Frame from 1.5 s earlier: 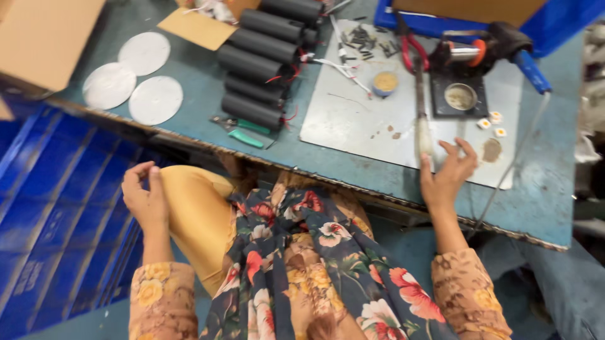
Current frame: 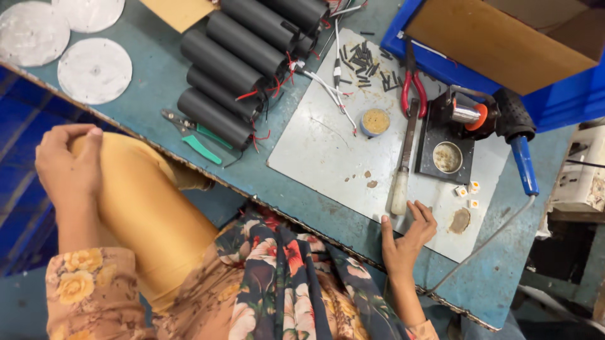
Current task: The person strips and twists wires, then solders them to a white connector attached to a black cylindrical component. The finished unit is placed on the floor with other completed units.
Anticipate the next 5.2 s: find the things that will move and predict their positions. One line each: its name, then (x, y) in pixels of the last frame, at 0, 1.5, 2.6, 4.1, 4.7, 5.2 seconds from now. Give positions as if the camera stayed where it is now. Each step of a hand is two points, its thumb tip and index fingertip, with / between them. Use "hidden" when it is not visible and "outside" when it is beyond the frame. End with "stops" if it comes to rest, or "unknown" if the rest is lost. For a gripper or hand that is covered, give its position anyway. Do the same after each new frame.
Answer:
left hand: (97, 135)/(89, 134) (182, 150)/(178, 154) (181, 151)/(176, 153) (186, 170)/(183, 169) (190, 186)/(186, 184) (191, 191)/(189, 191)
right hand: (385, 218)/(411, 203) (347, 256)/(364, 247) (347, 234)/(365, 223) (332, 223)/(343, 213) (355, 110)/(354, 106) (358, 120)/(358, 112)

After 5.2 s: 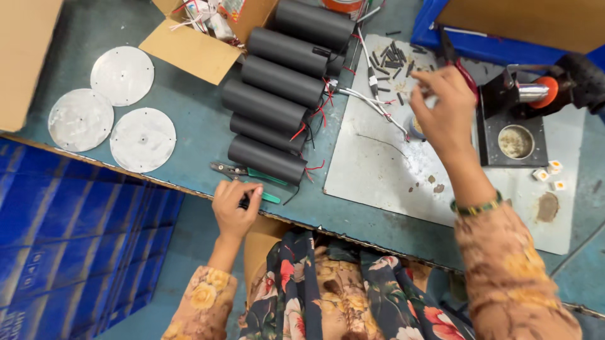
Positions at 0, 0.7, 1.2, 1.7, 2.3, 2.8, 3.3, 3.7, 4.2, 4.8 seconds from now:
black cylinder with red and black wires: (267, 160) (294, 139) (286, 149) (276, 149) (278, 150) (292, 156) (285, 154) (286, 153) (287, 153) (285, 164)
short black heat-shrink sleeve: hidden hidden hidden hidden hidden (390, 185) (372, 183) (371, 183) (358, 185) (361, 190)
left hand: (258, 189)/(256, 190) (324, 170)/(327, 158) (315, 182)/(321, 170) (317, 172)/(312, 165) (333, 168)/(330, 167) (343, 185)/(353, 183) (337, 180)/(348, 176) (337, 181)/(348, 177) (346, 184)/(350, 174) (352, 192)/(348, 187)
right hand: (416, 91)/(415, 81) (417, 186)/(419, 180) (414, 187)/(416, 182) (411, 186)/(414, 181) (413, 187)/(416, 181) (396, 190)/(400, 184) (379, 185)/(382, 180) (378, 186)/(380, 181) (368, 189)/(369, 183) (370, 189)/(371, 185)

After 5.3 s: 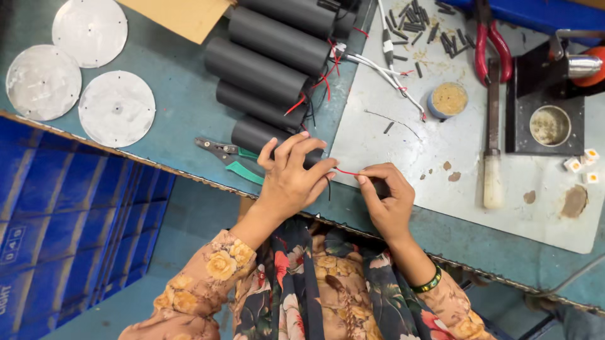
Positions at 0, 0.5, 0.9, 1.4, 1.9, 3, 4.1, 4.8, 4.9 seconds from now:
black cylinder with red and black wires: (274, 144) (285, 142) (272, 145) (272, 144) (272, 141) (271, 143) (272, 146) (264, 157) (264, 158)
short black heat-shrink sleeve: (389, 127) (389, 127) (384, 126) (377, 161) (365, 173) (364, 174) (339, 171) hidden hidden
left hand: (332, 171)/(333, 163) (332, 182)/(330, 178) (332, 182)/(327, 176) (330, 177)/(326, 172) (329, 179)/(331, 174) (331, 180)/(331, 174) (323, 181)/(322, 172) (326, 175)/(324, 168) (325, 173)/(325, 169)
right hand: (363, 175)/(364, 173) (378, 173)/(380, 167) (399, 134)/(386, 122) (377, 164)/(380, 152) (372, 175)/(374, 168) (368, 178)/(372, 172) (352, 183)/(350, 176) (340, 188)/(340, 180) (342, 188)/(341, 179)

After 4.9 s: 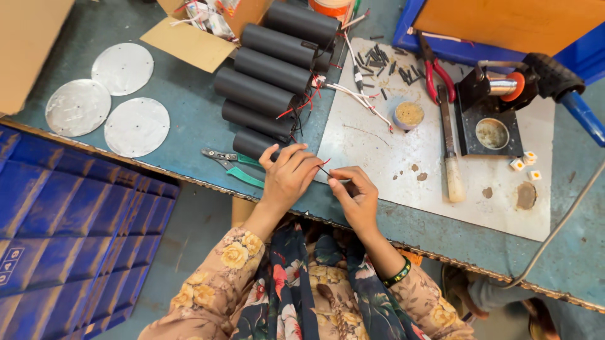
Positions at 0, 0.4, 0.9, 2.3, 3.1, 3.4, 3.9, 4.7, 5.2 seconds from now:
small round blue tin of flux: (407, 115) (407, 115) (407, 115) (407, 115) (407, 115) (409, 115) (414, 115) (353, 158) (349, 160)
left hand: (318, 166)/(318, 161) (320, 175)/(323, 171) (323, 167)/(322, 163) (324, 174)/(330, 164) (324, 155)/(320, 148) (324, 156)/(322, 149) (324, 157)/(322, 150) stops
right hand: (332, 179)/(331, 172) (336, 177)/(339, 163) (335, 172)/(339, 170) (364, 169)/(369, 161) (393, 132)/(436, 93) (394, 129)/(435, 92) (399, 127)/(441, 89) (352, 179)/(358, 137) (349, 182)/(353, 140)

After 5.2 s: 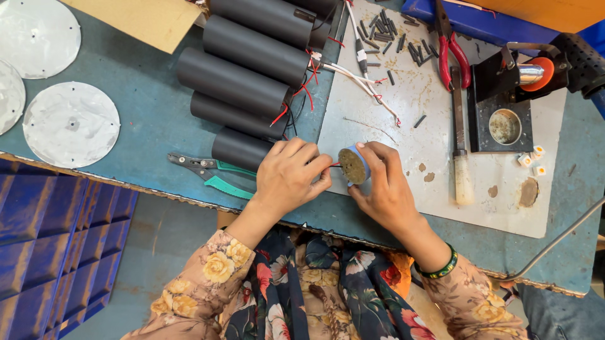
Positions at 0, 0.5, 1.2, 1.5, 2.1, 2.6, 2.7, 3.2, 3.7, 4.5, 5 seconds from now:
small round blue tin of flux: (354, 164) (352, 165) (392, 150) (400, 147) (380, 126) (430, 140) (444, 137) (437, 138) (427, 130) (438, 124) (438, 124)
left hand: (328, 167)/(326, 163) (328, 169)/(327, 164) (327, 175)/(323, 162) (271, 140)/(264, 127) (296, 110)/(307, 98) (282, 148)/(267, 116) (272, 156)/(254, 130) (273, 161)/(265, 143) (272, 161)/(268, 146) (293, 190)/(299, 158) (277, 181)/(268, 144)
right hand: (353, 187)/(360, 145) (352, 187)/(358, 145) (381, 163)/(413, 125) (387, 161)/(423, 124) (367, 141)/(401, 97) (414, 154)/(457, 119) (424, 152)/(466, 119) (422, 150)/(460, 117) (412, 142)/(451, 107) (394, 170)/(402, 169) (370, 180)/(378, 171)

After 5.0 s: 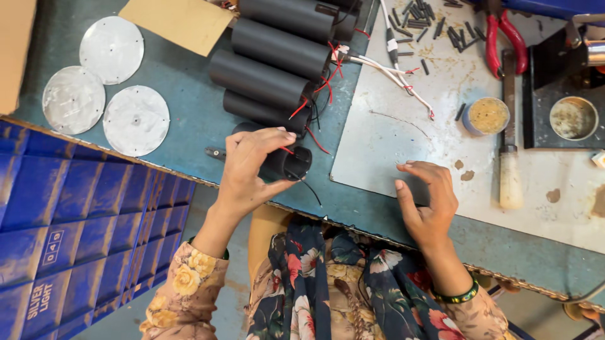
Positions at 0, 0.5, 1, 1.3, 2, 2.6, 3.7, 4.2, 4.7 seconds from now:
black cylinder with red and black wires: (274, 154) (275, 155) (282, 157) (288, 151) (288, 153) (280, 154) (290, 159) (298, 161) (282, 155)
left hand: (298, 176)/(287, 140) (298, 178)/(291, 145) (303, 186)/(306, 153) (322, 181)/(324, 146) (325, 192)/(332, 190) (339, 174)/(341, 173) (341, 186)/(345, 182) (346, 187)/(346, 186) (337, 181)/(343, 174)
right hand: (398, 178)/(407, 169) (393, 178)/(401, 167) (396, 178)/(403, 170) (396, 177)/(403, 167) (395, 176)/(404, 170) (408, 179)/(399, 183) outside outside outside

